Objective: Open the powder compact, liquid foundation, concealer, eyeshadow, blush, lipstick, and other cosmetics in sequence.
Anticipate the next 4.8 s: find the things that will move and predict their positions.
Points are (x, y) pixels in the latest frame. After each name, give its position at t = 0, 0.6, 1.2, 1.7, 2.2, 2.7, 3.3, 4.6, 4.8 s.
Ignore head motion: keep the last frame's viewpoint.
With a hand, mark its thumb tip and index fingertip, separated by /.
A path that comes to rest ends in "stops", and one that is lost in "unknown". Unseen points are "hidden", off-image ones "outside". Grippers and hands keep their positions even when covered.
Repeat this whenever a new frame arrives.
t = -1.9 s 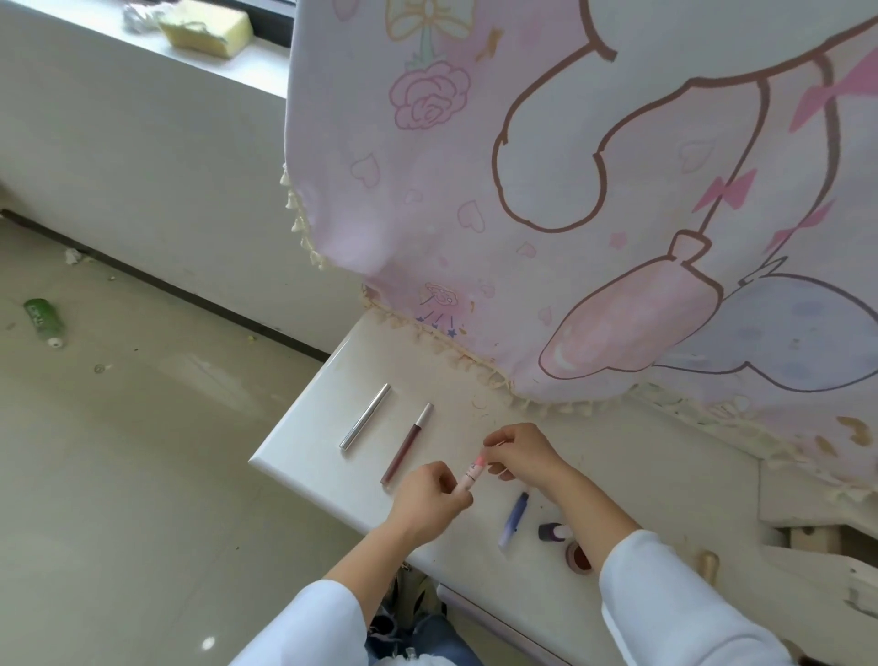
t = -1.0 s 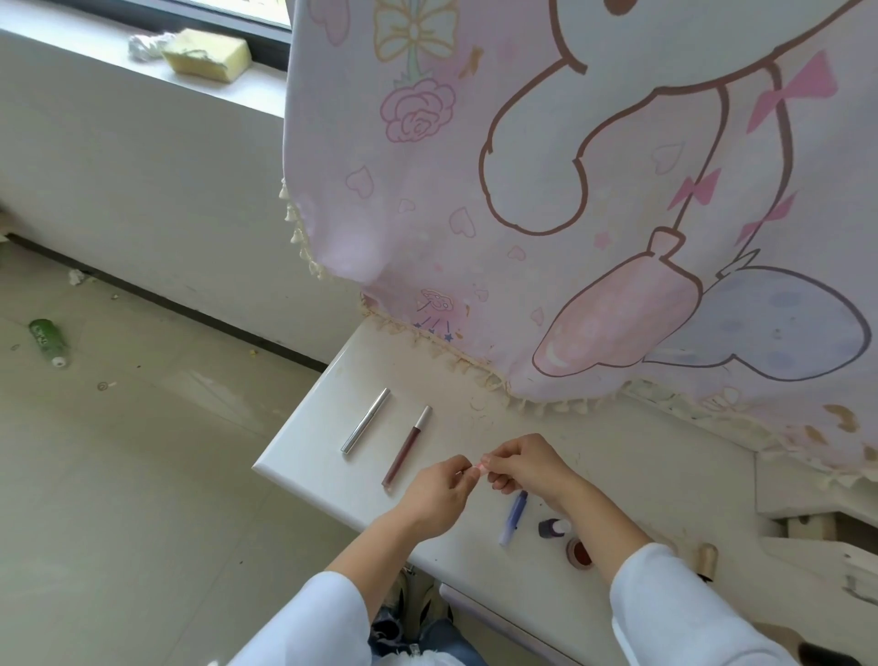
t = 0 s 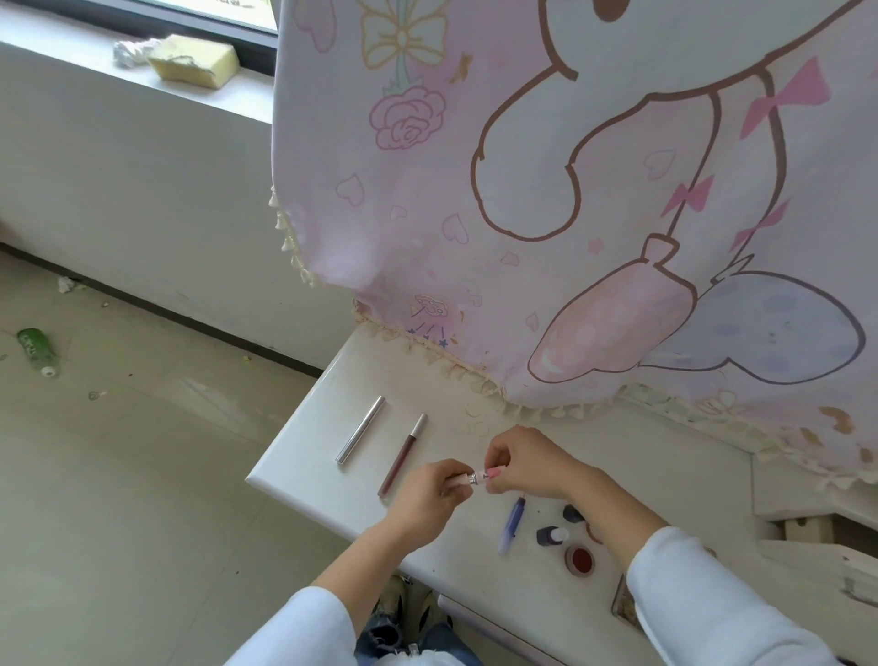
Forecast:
small pink lipstick cap: (491, 474) (494, 443) (496, 462) stops
left hand: (468, 480)/(472, 472) (467, 472)/(464, 463) (475, 491)/(472, 477) (469, 492)/(459, 460) (397, 469)/(381, 456) (385, 468)/(382, 470) (412, 444)/(395, 446) (401, 446)/(398, 462) (402, 442)/(400, 456)
right hand: (490, 486)/(486, 478) (497, 457)/(492, 449) (494, 467)/(490, 454) (483, 461)/(480, 433) (435, 436)/(432, 410) (425, 424)/(431, 415) (418, 412)/(427, 421) (420, 427)/(424, 426) (410, 418)/(423, 428)

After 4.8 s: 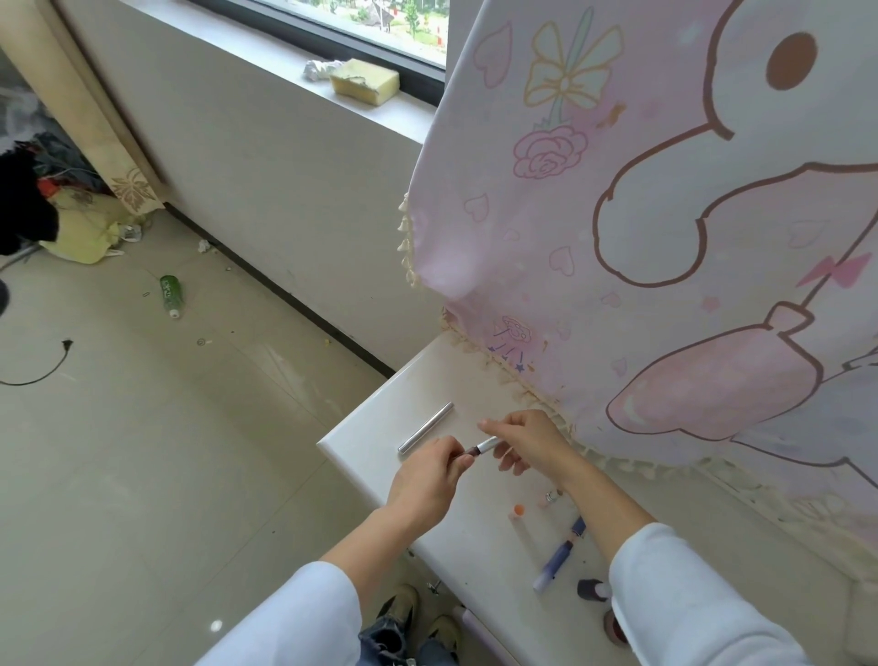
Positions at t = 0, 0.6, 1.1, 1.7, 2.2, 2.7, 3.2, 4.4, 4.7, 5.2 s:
dark red lip gloss with silver cap: (471, 453) (476, 446) (479, 447) (480, 459) (478, 462) (464, 479) stops
slim silver makeup pen: (425, 430) (425, 430) (425, 430) (425, 430) (425, 430) (425, 430) (430, 428) (454, 420) stops
left hand: (468, 447)/(462, 461) (470, 442)/(464, 455) (477, 448)/(469, 451) (474, 465)/(470, 462) (481, 465)/(469, 453) (432, 422)/(419, 405) (422, 428)/(417, 430) (446, 412)/(439, 423) (442, 411)/(437, 420) (441, 406)/(436, 416)
right hand: (480, 427)/(490, 441) (497, 424)/(502, 423) (503, 412)/(511, 411) (502, 425)/(509, 426) (505, 424)/(511, 424) (477, 408)/(480, 406) (447, 409)/(454, 404) (466, 390)/(475, 411) stops

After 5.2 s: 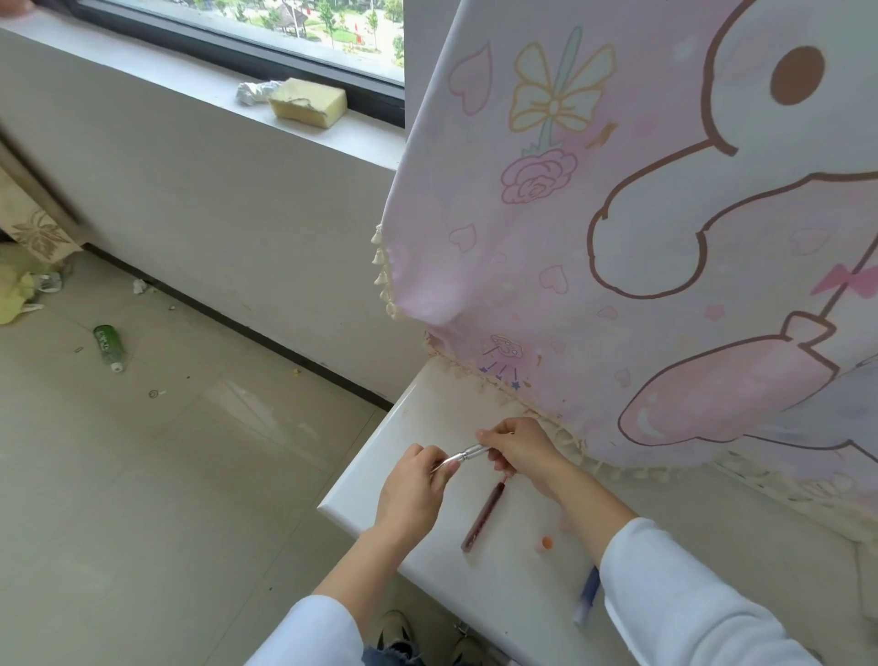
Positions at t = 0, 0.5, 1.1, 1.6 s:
right hand: (476, 433)/(486, 443) (479, 421)/(494, 414) (476, 427)/(484, 418) (480, 426)/(488, 421)

